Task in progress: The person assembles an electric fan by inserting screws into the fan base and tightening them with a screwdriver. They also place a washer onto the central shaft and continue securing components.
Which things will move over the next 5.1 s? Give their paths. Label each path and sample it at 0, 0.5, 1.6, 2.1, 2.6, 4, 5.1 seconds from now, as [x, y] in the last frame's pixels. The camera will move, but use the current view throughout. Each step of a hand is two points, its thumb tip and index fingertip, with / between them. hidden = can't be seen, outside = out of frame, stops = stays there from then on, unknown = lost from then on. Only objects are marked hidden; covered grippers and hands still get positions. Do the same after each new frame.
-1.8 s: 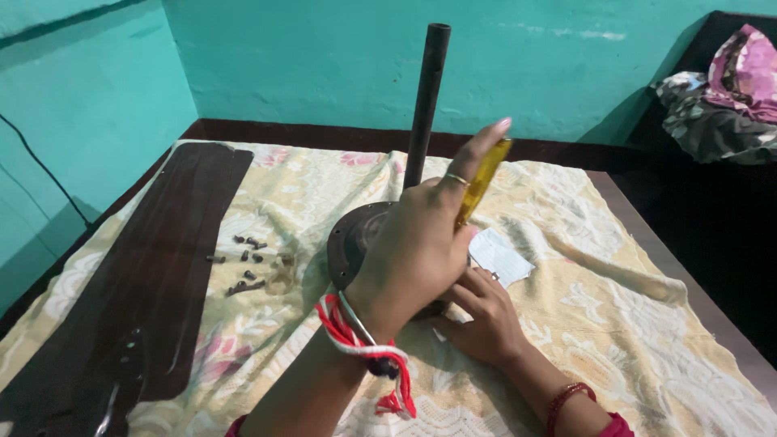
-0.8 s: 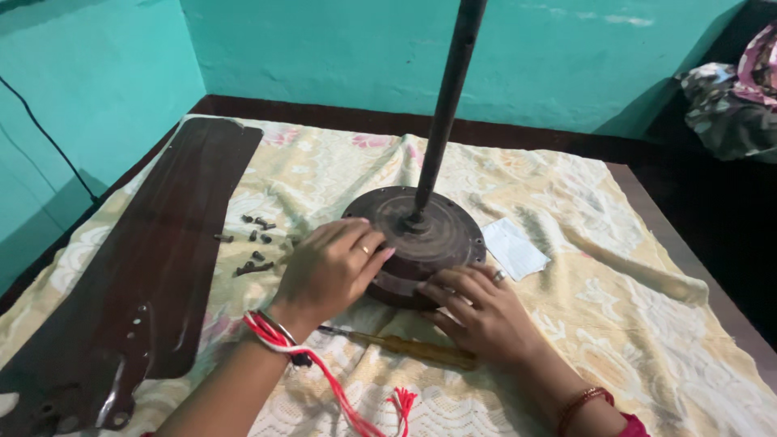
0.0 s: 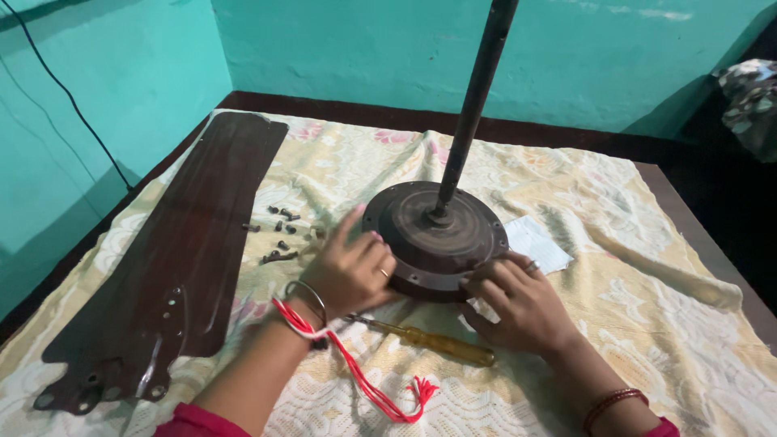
yellow-handled screwdriver: [421, 337] [421, 337] [421, 337] [421, 337] [421, 337] [421, 337] [444, 348]
small dark screw: [251, 227] [251, 227] [251, 227] [251, 227] [251, 227] [256, 205] [456, 270]
left hand: [399, 275]/[387, 257] [374, 250]/[374, 246] [427, 300]/[410, 294] [413, 303]/[399, 285] [415, 253]/[392, 208] [413, 250]/[400, 209] [457, 350]/[435, 333]
right hand: [463, 306]/[468, 283] [464, 296]/[464, 272] [491, 287]/[493, 269] [481, 295]/[485, 275] [439, 258]/[437, 239] [280, 220]/[260, 212] [462, 280]/[462, 265]

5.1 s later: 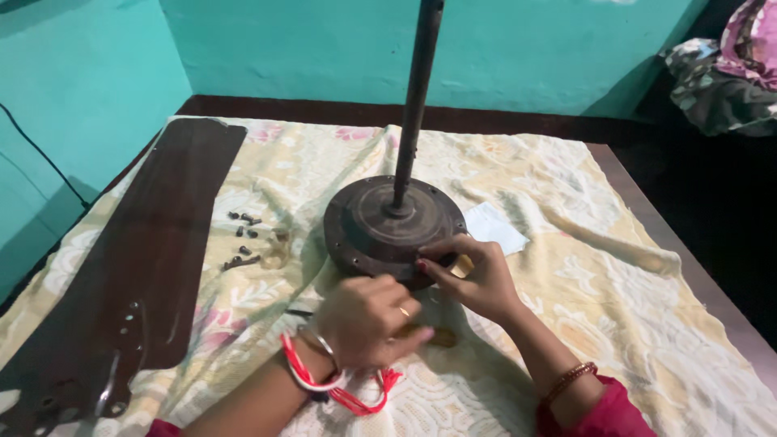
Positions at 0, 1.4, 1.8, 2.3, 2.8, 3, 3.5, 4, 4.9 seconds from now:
dark fan motor housing with rod: [395, 227] [409, 235] [401, 233] stops
yellow-handled screwdriver: [413, 334] [439, 151] [447, 150] [449, 153] [453, 160] [450, 157] stops
left hand: [422, 334]/[401, 319] [461, 148]/[455, 77] [472, 149]/[459, 76] [472, 151]/[463, 82] [476, 161]/[465, 86] [470, 150]/[467, 73] [458, 153]/[452, 70] [468, 159]/[460, 72] [459, 168]/[450, 76]
right hand: [425, 266]/[425, 251] [427, 278]/[425, 265] stops

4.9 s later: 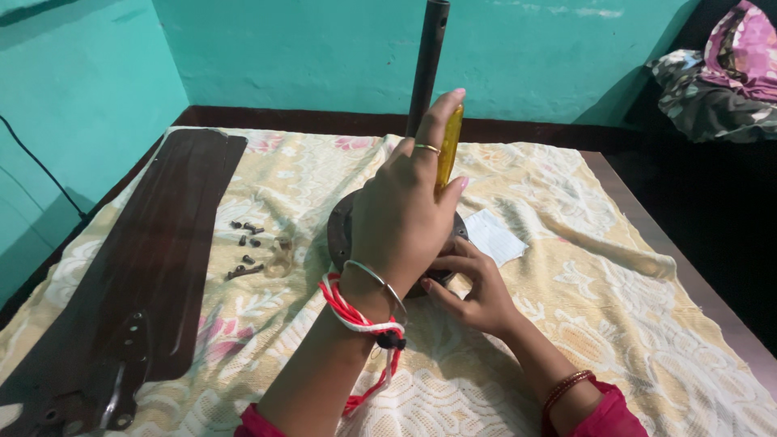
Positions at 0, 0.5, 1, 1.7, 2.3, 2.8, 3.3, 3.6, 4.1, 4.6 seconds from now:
left hand: [458, 178]/[450, 90] [458, 174]/[452, 85] [458, 173]/[449, 82] [459, 176]/[454, 84] [468, 178]/[460, 92] [465, 177]/[455, 91] [463, 181]/[457, 85] [463, 189]/[455, 95] [465, 193]/[458, 91] [466, 195]/[461, 95]

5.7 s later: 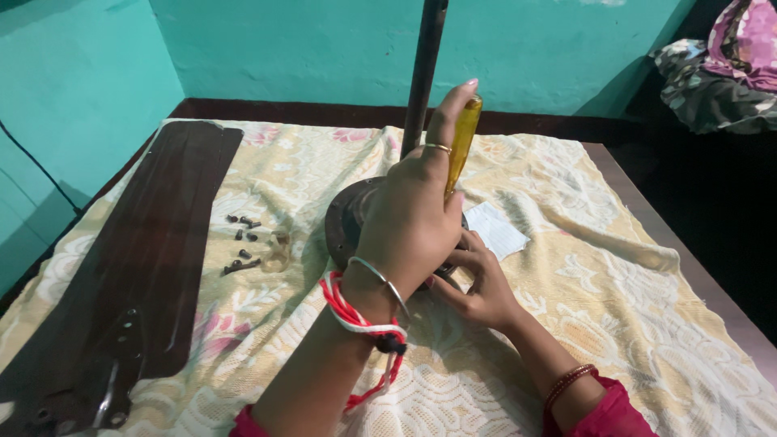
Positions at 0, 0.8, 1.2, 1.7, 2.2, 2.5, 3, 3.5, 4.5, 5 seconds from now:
yellow-handled screwdriver: [456, 163] [456, 163] [452, 165] [450, 167] [440, 166] [456, 167] [452, 171] [385, 300] [341, 335] [341, 335]
left hand: [465, 193]/[460, 84] [467, 187]/[467, 84] [470, 187]/[466, 80] [473, 191]/[467, 83] [461, 188]/[449, 79] [472, 190]/[466, 84] [469, 198]/[465, 89] [358, 298]/[370, 290] [345, 258]/[344, 246] [347, 250]/[355, 244]
right hand: [433, 281]/[426, 260] [427, 294]/[422, 258] [425, 299]/[424, 264] [431, 292]/[430, 266] [432, 292]/[434, 272] [432, 295]/[427, 265] [428, 295]/[429, 270] [423, 293]/[420, 260] [436, 282]/[432, 262] [442, 277]/[440, 257]

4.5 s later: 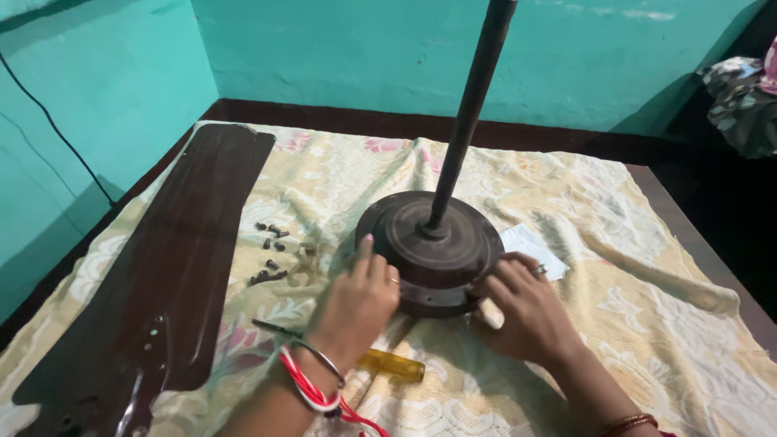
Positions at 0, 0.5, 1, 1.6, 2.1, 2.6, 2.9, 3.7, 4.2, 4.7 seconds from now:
dark fan motor housing with rod: [430, 248] [436, 245] [429, 251] [432, 249] [434, 247] [436, 253] [436, 252] [450, 249] [430, 248] [433, 247]
left hand: [381, 279]/[381, 266] [384, 272]/[393, 266] [428, 311]/[430, 308] [418, 303]/[425, 301] [414, 308]/[419, 301] [393, 294]/[398, 289] [411, 312]/[415, 304] [401, 288]/[386, 254] [415, 273]/[384, 222] [418, 274]/[387, 222]
right hand: [475, 311]/[472, 289] [483, 306]/[482, 285] [488, 290]/[489, 269] [498, 290]/[499, 265] [500, 286]/[501, 260] [501, 286]/[499, 263] [502, 278]/[502, 258] [331, 255]/[319, 241] [278, 271]/[273, 268] [268, 250]/[261, 247]

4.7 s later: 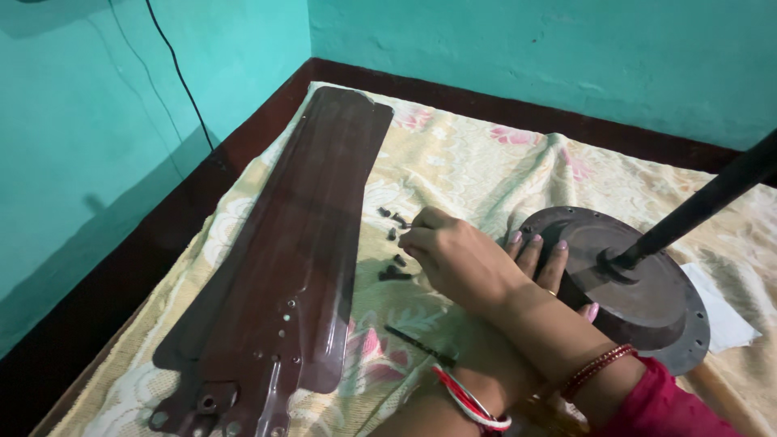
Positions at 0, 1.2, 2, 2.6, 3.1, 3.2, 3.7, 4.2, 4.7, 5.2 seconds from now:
dark fan motor housing with rod: [609, 283] [629, 285] [636, 295] stops
translucent plastic ring clamp: hidden [459, 228] [621, 299] [600, 275] [605, 279] [603, 278] [594, 285] [571, 280] [578, 281] [601, 294]
left hand: [589, 312]/[558, 243] [583, 309]/[559, 263] [599, 324]/[597, 283] [573, 306]/[571, 268] [583, 305]/[585, 269] [581, 305]/[583, 270] [608, 336]/[588, 240] [581, 294]/[575, 273] [597, 301]/[598, 281] [625, 320]/[628, 301]
right hand: [415, 251]/[405, 245] [487, 224]/[485, 210] [654, 278]/[640, 266] [613, 325]/[609, 305] [611, 319]/[617, 306] [613, 316]/[617, 304] [617, 320]/[620, 305] [612, 320]/[620, 306] [606, 318]/[610, 303] [624, 316]/[645, 277]

